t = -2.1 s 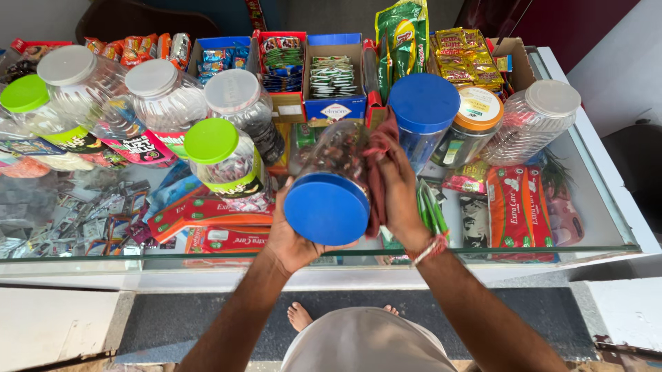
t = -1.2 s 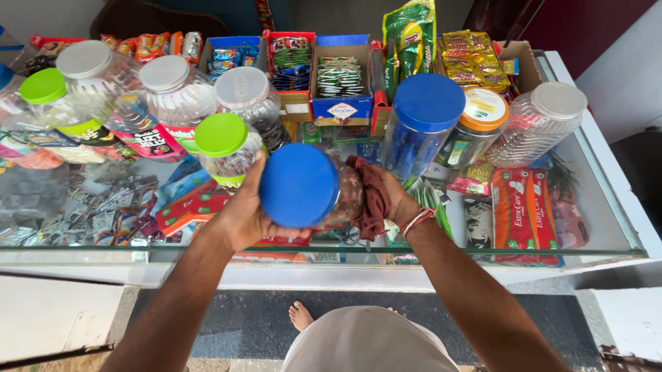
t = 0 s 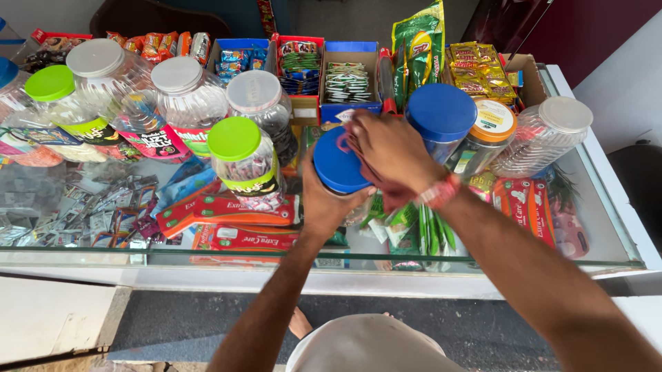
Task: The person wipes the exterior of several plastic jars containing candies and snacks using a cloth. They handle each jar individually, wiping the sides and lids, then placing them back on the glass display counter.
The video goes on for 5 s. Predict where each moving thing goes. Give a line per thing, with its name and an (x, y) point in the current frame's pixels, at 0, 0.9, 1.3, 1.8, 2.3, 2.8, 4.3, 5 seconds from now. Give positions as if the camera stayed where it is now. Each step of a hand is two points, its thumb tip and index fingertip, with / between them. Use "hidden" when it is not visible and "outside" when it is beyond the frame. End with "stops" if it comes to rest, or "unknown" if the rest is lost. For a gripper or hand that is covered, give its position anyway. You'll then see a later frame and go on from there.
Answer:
blue-lidded jar of brown and orange candies: (344, 176) (348, 197) (366, 201) (359, 181) (347, 154) (245, 60) (290, 53) (291, 64)
maroon cloth: (374, 165) (390, 156) (404, 131) (410, 219) (405, 183) (317, 201) (381, 176) (389, 200)
left hand: (371, 190)/(319, 144) (351, 179)/(319, 142) (327, 158)/(349, 128) (312, 112)/(341, 113) (326, 141)/(320, 118) (182, 15)/outside (270, 36)/(243, 21) (284, 48)/(242, 28)
right hand: (354, 129)/(355, 118) (384, 122)/(371, 121) (417, 113)/(391, 99) (411, 172)/(374, 172) (415, 157)/(394, 132) (304, 204)/(302, 181) (338, 160)/(358, 138) (351, 200)/(353, 179)

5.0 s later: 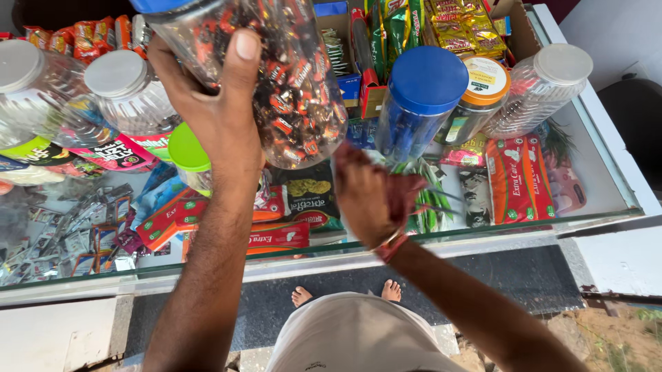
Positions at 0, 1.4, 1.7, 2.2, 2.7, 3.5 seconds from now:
blue-lidded jar of brown and orange candies: (259, 67) (325, 115) (315, 125) stops
maroon cloth: (385, 188) (396, 191) (462, 193) (464, 192) (512, 148) (439, 117)
blue-lidded jar of blue items: (419, 103) (419, 103) (419, 103) (419, 103) (430, 159) (430, 159)
left hand: (246, 48)/(190, 23) (347, 126)/(291, 97) (340, 140)/(284, 116) (435, 132)/(366, 98) (453, 169)/(393, 117) (449, 177)/(398, 120)
right hand: (345, 191)/(345, 169) (385, 198)/(381, 177) (447, 189)/(448, 170) (457, 200)/(458, 163) (516, 159)/(528, 121) (426, 100)/(413, 85)

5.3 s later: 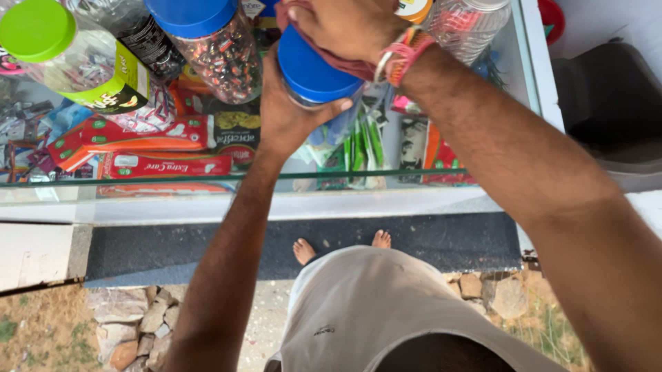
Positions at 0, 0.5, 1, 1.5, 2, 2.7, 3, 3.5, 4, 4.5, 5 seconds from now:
maroon cloth: hidden (338, 42) (337, 62) (337, 26) (334, 54) (343, 68) (317, 36) (360, 68) (337, 46) (368, 81) (379, 66)
blue-lidded jar of blue items: (323, 85) (336, 85) (322, 81) (317, 82) (315, 80) (321, 81) (324, 83) (322, 78) (320, 85) (328, 76) (348, 94)
left hand: (350, 106)/(288, 38) (342, 102)/(301, 42) (342, 101)/(285, 33) (337, 101)/(280, 33) (342, 100)/(284, 32) (344, 102)/(288, 37) (340, 96)/(287, 37) (344, 104)/(286, 37) (332, 103)/(291, 49) (350, 95)/(289, 39) (339, 117)/(303, 57)

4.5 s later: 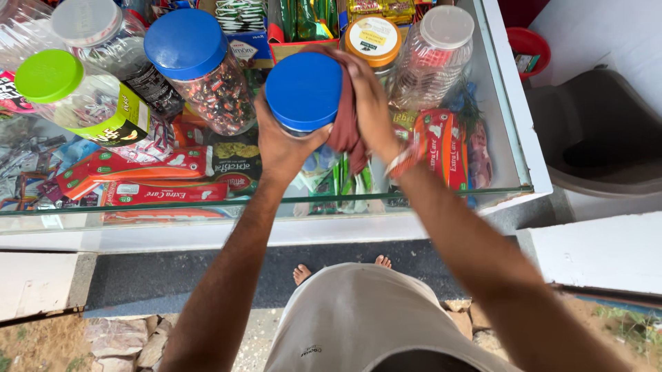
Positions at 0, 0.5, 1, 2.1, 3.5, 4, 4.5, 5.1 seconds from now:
maroon cloth: (346, 114) (353, 101) (326, 113) (332, 126) (361, 127) (366, 131) (408, 166) (371, 162)
blue-lidded jar of blue items: (309, 112) (328, 127) (299, 129) (344, 145) (339, 149) (314, 133) (341, 126) (297, 93)
left hand: (331, 127)/(273, 82) (320, 148)/(288, 95) (309, 159)/(251, 90) (327, 186)/(311, 102) (294, 169)/(338, 135) (326, 160)/(259, 103) (305, 138)/(266, 86) (303, 115)/(247, 46)
right hand: (353, 72)/(340, 53) (342, 60)/(341, 41) (332, 93)/(327, 64) (328, 125)/(322, 97) (335, 96)/(320, 83) (365, 138)/(369, 108) (394, 109)/(365, 106) (369, 126)/(337, 128)

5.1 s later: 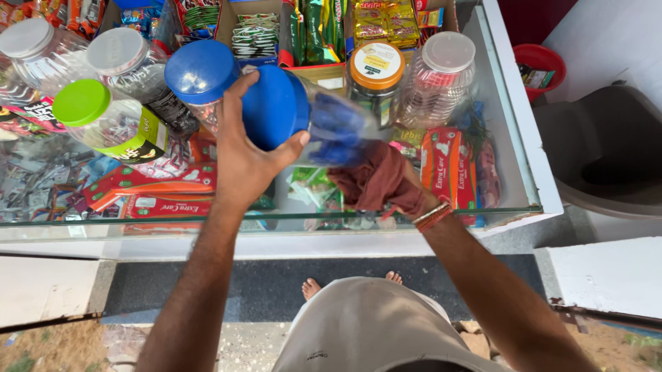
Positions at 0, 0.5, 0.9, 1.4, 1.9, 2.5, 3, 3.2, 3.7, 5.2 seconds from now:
maroon cloth: (374, 180) (403, 206) (361, 171) (331, 168) (303, 166) (315, 144) (298, 133) (281, 128) (298, 142) (328, 130)
blue-lidded jar of blue items: (302, 118) (338, 152) (301, 140) (340, 158) (224, 81) (184, 27) (181, 10) (178, 5) (176, 4) (263, 93)
left hand: (307, 138)/(256, 76) (321, 166)/(281, 86) (324, 166)/(260, 84) (268, 146)/(255, 65) (257, 103)/(150, 54) (221, 66)/outside (219, 43)/outside (218, 41)/outside (208, 44)/outside (289, 96)/(232, 36)
right hand: (373, 146)/(342, 147) (365, 148)/(338, 142) (373, 144)/(368, 128) (337, 121)/(312, 126) (310, 191)/(305, 165) (297, 177)/(293, 154) (287, 150)/(288, 123) (274, 139)/(270, 114) (292, 174)/(291, 145) (310, 145)/(323, 115)

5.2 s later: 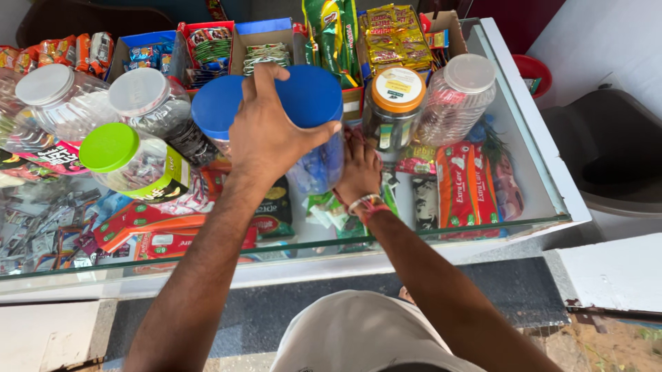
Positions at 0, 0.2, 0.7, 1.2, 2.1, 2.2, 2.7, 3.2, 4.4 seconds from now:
maroon cloth: (352, 150) (365, 169) (361, 178) (508, 167) (511, 170) (507, 173) (505, 168) (480, 177) (473, 170)
blue-lidded jar of blue items: (310, 126) (315, 137) (309, 140) (300, 139) stops
small orange-lidded jar: (393, 109) (393, 109) (393, 109) (393, 109) (388, 101) (387, 110) (432, 184) (423, 186) (423, 186)
left hand: (332, 126)/(278, 73) (333, 139)/(291, 89) (314, 154)/(288, 107) (398, 148)/(382, 129) (411, 101)/(365, 78) (409, 113)/(366, 86) (459, 196)/(409, 153) (366, 140)/(365, 129) (347, 182)/(342, 159)
right hand: (335, 166)/(346, 136) (369, 181)/(368, 156) (364, 201)/(360, 181) (512, 162)/(510, 151) (524, 168)/(516, 152) (535, 166)/(518, 154) (522, 159)/(525, 141) (489, 158)/(489, 138) (452, 163)/(462, 139)

